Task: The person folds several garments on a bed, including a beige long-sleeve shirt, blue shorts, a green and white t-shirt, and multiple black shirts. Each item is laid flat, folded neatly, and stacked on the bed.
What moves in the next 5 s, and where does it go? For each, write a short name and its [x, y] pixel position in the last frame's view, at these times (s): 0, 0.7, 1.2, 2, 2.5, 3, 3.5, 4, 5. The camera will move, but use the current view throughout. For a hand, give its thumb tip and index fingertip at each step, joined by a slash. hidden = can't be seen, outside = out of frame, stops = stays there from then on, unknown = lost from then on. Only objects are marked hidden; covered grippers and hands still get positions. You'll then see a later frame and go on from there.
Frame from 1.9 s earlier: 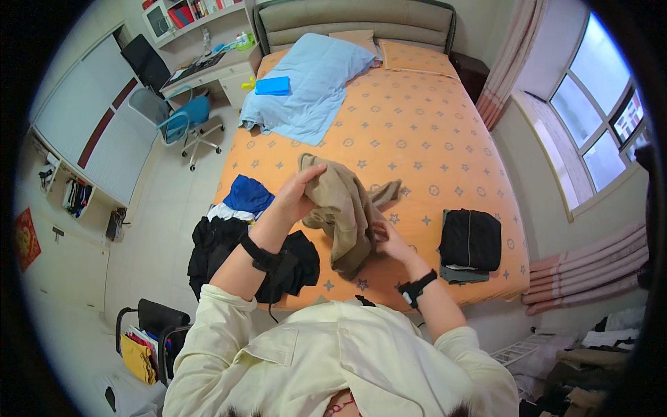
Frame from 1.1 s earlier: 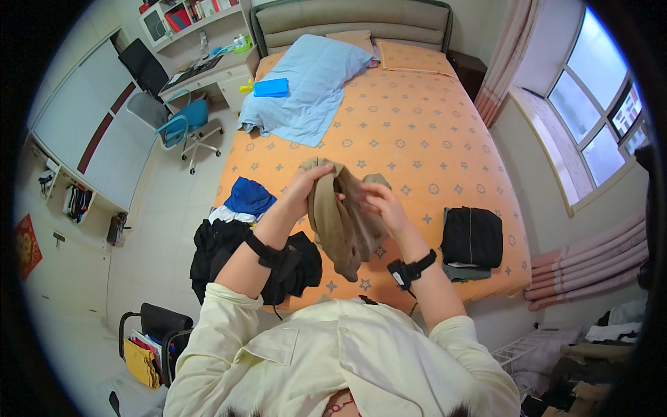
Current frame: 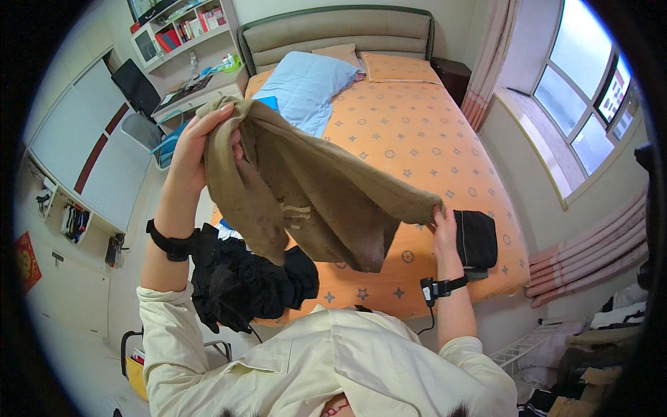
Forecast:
beige long-sleeve shirt: [313, 188] [280, 208] [309, 177] [327, 135] [318, 117] [345, 228] [353, 242] [351, 233] [347, 229]
left hand: [225, 105]/[235, 114] [200, 120]/[212, 130] [122, 137]/[134, 132] [200, 76]/[206, 80] [195, 130]/[200, 128] [275, 285]/[278, 287] [276, 294]/[284, 295] [293, 249]/[292, 255] [304, 255]/[307, 265]
right hand: [437, 207]/[433, 203] [399, 233]/[392, 214] [530, 188]/[520, 154] [445, 84]/[443, 77] [452, 139]/[446, 133] [435, 268]/[430, 266] [437, 278]/[435, 274] [409, 259]/[406, 249] [400, 256]/[402, 263]

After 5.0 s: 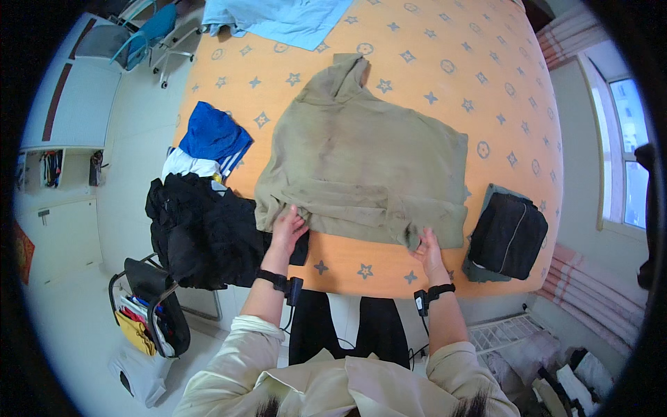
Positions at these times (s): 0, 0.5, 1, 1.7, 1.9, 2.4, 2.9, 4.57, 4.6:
beige long-sleeve shirt: [362, 167] [367, 166] [367, 172] [368, 169] [369, 168] [376, 169] [366, 192] stops
left hand: [292, 205]/[296, 212] [283, 199]/[281, 199] [297, 227]/[298, 223] [342, 220]/[342, 191] [338, 174]/[332, 170] [319, 92]/[307, 85] [292, 200]/[289, 178] [336, 181]/[330, 177] [339, 192]/[331, 188]
right hand: [426, 228]/[423, 230] [418, 224]/[421, 221] [437, 231]/[440, 229] [418, 230]/[419, 219] [439, 190]/[440, 181] [451, 146]/[449, 133] [450, 211]/[443, 197] [450, 214]/[455, 196] [451, 215]/[452, 193]

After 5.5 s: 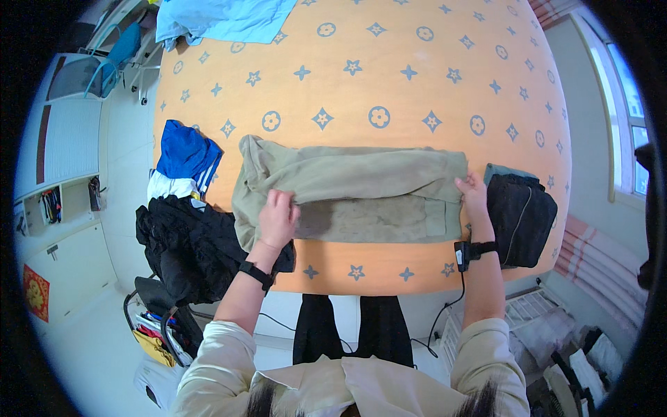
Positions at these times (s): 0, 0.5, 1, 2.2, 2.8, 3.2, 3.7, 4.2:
beige long-sleeve shirt: [350, 193] [352, 192] [353, 192] [353, 192] [325, 195] [287, 190] [294, 191] [294, 185]
left hand: [296, 208]/[290, 198] [297, 194]/[293, 185] [265, 162]/[260, 160] [298, 191]/[284, 185] [292, 198]/[289, 186] [226, 201]/[250, 202] [280, 236]/[276, 213] [264, 210]/[255, 188]
right hand: [455, 178]/[459, 168] [454, 184]/[468, 179] [454, 189]/[465, 187] [448, 200]/[462, 192] [395, 193]/[408, 174] [241, 220]/[244, 201] [339, 194]/[355, 187] [345, 199]/[360, 184]

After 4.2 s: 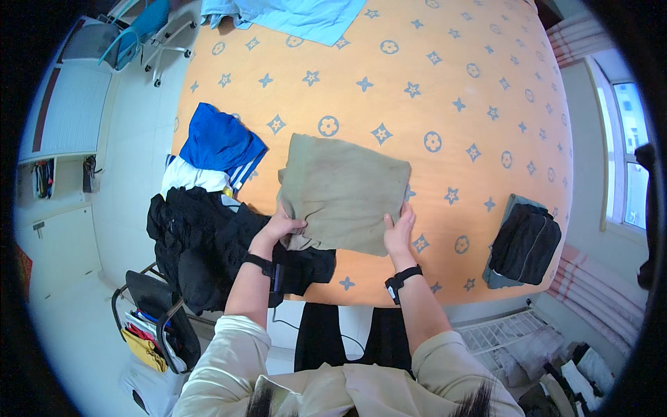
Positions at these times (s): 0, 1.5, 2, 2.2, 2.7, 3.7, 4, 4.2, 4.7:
beige long-sleeve shirt: [345, 195] [555, 261] [537, 243] [538, 232] stops
blue shorts with white stripes: [221, 142] [221, 142] [221, 142] [221, 142] [221, 142] [223, 133] [216, 158] [199, 190] hidden
left hand: [307, 217]/[295, 193] [523, 259]/[514, 231] [492, 249]/[485, 228] [460, 269]/[457, 253] [233, 316]/[218, 311] [232, 262]/[226, 256] [230, 259]/[225, 253] [228, 261]/[222, 255] [237, 278]/[225, 262]
right hand: [389, 214]/[403, 201] [552, 278]/[565, 268] [522, 253]/[536, 237] [522, 266]/[534, 245] [399, 263]/[396, 239] [245, 146]/[259, 115] [240, 154]/[241, 152] [239, 168]/[241, 159] unknown

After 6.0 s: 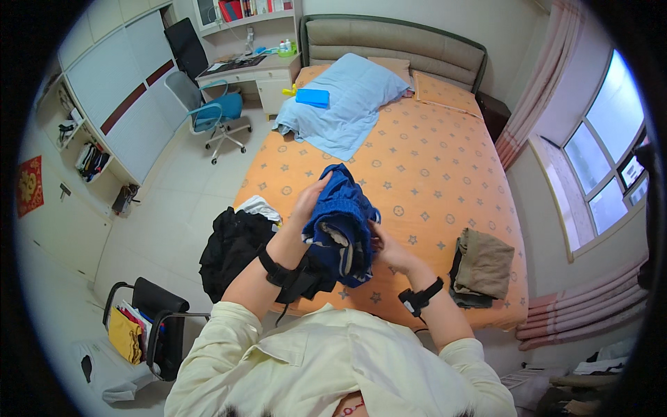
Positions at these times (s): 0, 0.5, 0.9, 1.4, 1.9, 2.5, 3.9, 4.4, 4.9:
blue shorts with white stripes: [342, 227] [336, 220] [357, 235] [346, 260] [344, 261] [341, 266] [348, 263] [349, 256] [404, 228]
left hand: [328, 170]/[349, 184] [309, 166]/[325, 165] [344, 212]/[342, 204] [355, 217]/[353, 213] [350, 215]/[357, 214] [329, 225]/[326, 219] [389, 220]/[384, 218] [375, 196]/[373, 194] [348, 242]/[343, 230]
right hand: [367, 261]/[367, 223] [358, 243]/[352, 235] [397, 192]/[379, 193] [356, 236]/[355, 220] [370, 222]/[376, 215] [355, 238]/[358, 222] [356, 270]/[357, 250] [369, 223]/[371, 199] [461, 149]/[458, 135]

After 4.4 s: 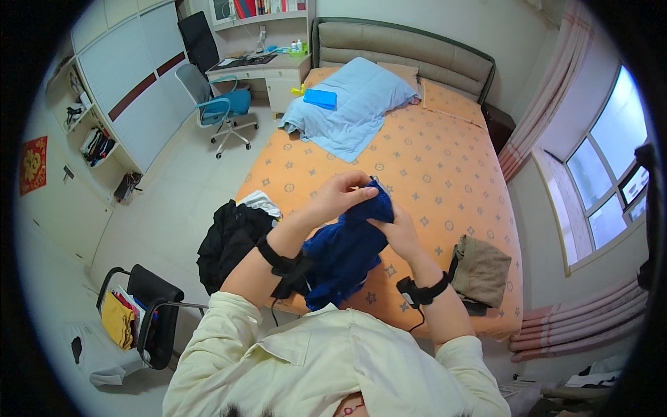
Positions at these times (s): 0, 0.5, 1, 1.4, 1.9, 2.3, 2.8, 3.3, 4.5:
blue shorts with white stripes: [346, 250] [401, 227] [361, 244] [360, 244] [353, 256] [353, 269] [353, 264] [349, 269] [396, 221]
left hand: [375, 193]/[373, 192] [346, 237]/[342, 226] [370, 178]/[371, 193] [367, 205]/[363, 205] [364, 202]/[359, 206] [371, 222]/[368, 219] [365, 223]/[365, 224] [366, 233]/[364, 234] [346, 255]/[347, 240]
right hand: [368, 220]/[371, 197] [461, 153]/[459, 139] [380, 237]/[379, 222] [388, 224]/[385, 227] [370, 243]/[368, 224] [358, 260]/[355, 229] [361, 267]/[353, 252] [368, 284]/[363, 272] [444, 167]/[437, 147]

